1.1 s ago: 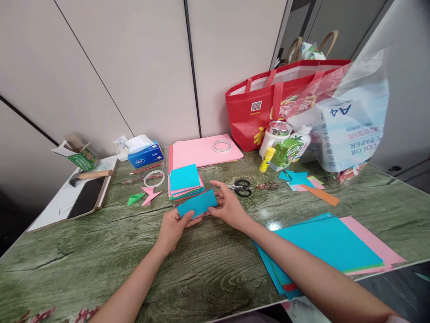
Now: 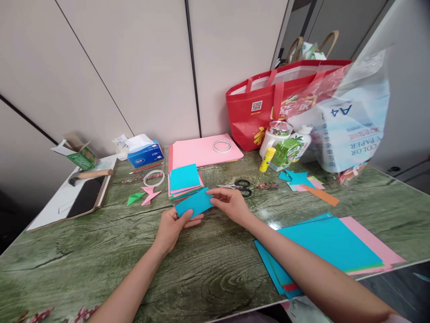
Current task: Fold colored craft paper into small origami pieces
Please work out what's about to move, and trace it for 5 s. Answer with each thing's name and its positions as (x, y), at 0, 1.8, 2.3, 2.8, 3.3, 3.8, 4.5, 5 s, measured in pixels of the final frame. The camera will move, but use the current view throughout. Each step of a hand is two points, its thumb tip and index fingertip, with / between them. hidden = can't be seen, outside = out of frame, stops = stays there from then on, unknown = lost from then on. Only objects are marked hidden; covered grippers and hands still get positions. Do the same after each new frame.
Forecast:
small blue origami paper: (194, 204) (191, 199) (194, 195) (193, 194) (191, 194) (193, 198) (199, 198) (202, 200)
right hand: (210, 201)/(206, 195) (210, 205)/(200, 207) (207, 206)/(201, 201) (205, 212)/(201, 206) (202, 211)/(206, 209) (201, 216)/(207, 193) (202, 211)/(209, 211) (203, 210)/(211, 212)

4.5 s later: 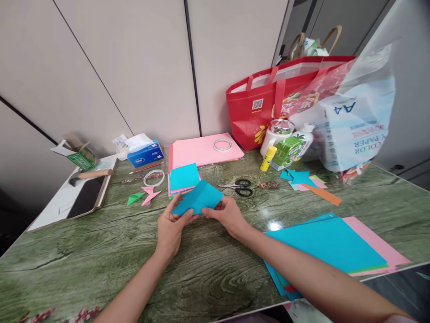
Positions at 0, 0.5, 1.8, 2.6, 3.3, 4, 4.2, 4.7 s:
left hand: (193, 211)/(179, 192) (197, 215)/(192, 197) (198, 213)/(200, 210) (198, 214)/(202, 214) (199, 215)/(200, 216) (197, 213)/(196, 213) (198, 216)/(197, 219) (183, 205)/(174, 204)
right hand: (202, 211)/(209, 211) (203, 210)/(211, 212) (203, 212)/(210, 213) (202, 213)/(208, 210) (203, 216)/(206, 210) (205, 210)/(208, 202) (210, 201)/(217, 193) (204, 212)/(200, 205)

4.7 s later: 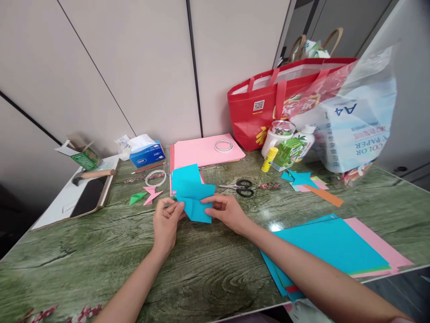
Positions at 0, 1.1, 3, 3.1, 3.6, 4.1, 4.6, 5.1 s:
left hand: (185, 205)/(176, 203) (193, 212)/(195, 205) (194, 212)/(190, 199) (194, 212)/(190, 199) (198, 214)/(195, 199) stops
right hand: (205, 212)/(201, 204) (202, 212)/(206, 213) (232, 241)/(223, 235) (212, 219)/(209, 216) (202, 211)/(203, 208) stops

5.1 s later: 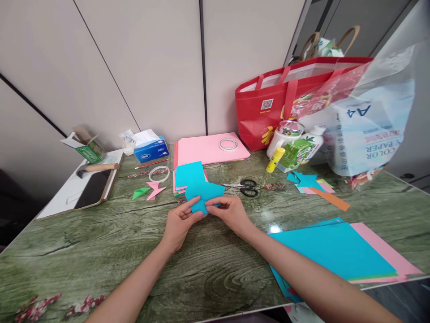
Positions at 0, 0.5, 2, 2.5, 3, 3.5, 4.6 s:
left hand: (203, 213)/(200, 197) (204, 214)/(203, 203) (202, 212)/(200, 200) (205, 213)/(192, 188) (198, 208)/(198, 207) (202, 211)/(202, 216) (207, 219)/(207, 225)
right hand: (208, 208)/(206, 206) (207, 208)/(206, 205) (211, 205)/(212, 189) (207, 209)/(213, 191) (205, 212)/(207, 199) (206, 215)/(207, 209) (206, 212)/(207, 206)

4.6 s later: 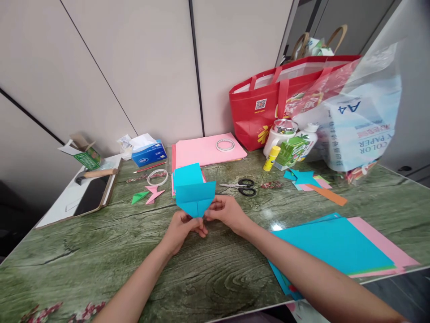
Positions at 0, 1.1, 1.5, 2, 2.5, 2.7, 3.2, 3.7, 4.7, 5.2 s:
left hand: (205, 220)/(206, 226) (197, 209)/(184, 188) (190, 205)/(190, 193) (197, 213)/(196, 191) (200, 213)/(198, 196) (202, 214)/(198, 196) (199, 212)/(194, 196) stops
right hand: (204, 214)/(206, 208) (208, 202)/(203, 200) (207, 214)/(195, 212) (201, 212)/(205, 212) (204, 207)/(210, 206) (203, 207)/(209, 207) (203, 211)/(210, 203) (199, 218)/(205, 213) (197, 218)/(202, 214) (197, 219)/(201, 216)

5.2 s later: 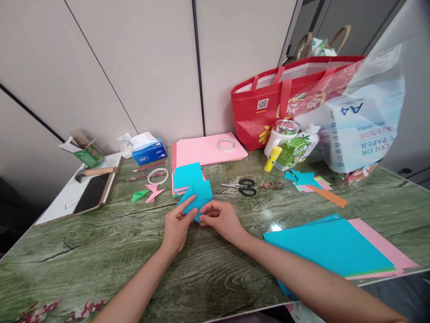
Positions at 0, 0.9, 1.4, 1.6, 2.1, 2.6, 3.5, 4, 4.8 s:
small blue origami paper: (197, 197) (196, 198) (196, 198) (196, 198) (196, 198) (197, 199) (201, 201) (204, 205) (201, 202)
left hand: (199, 210)/(195, 196) (199, 210)/(194, 196) (196, 209)/(190, 194) (197, 208)/(190, 194) (198, 210)/(191, 194) (199, 213)/(196, 198) (204, 217)/(201, 199) (201, 216)/(196, 193) (195, 206)/(190, 189)
right hand: (198, 218)/(202, 215) (197, 219)/(200, 213) (199, 219)/(204, 214) (198, 221)/(202, 214) (200, 222)/(201, 214) (201, 219)/(202, 215) (213, 211)/(214, 199) (222, 192)/(221, 188) (210, 203)/(206, 201)

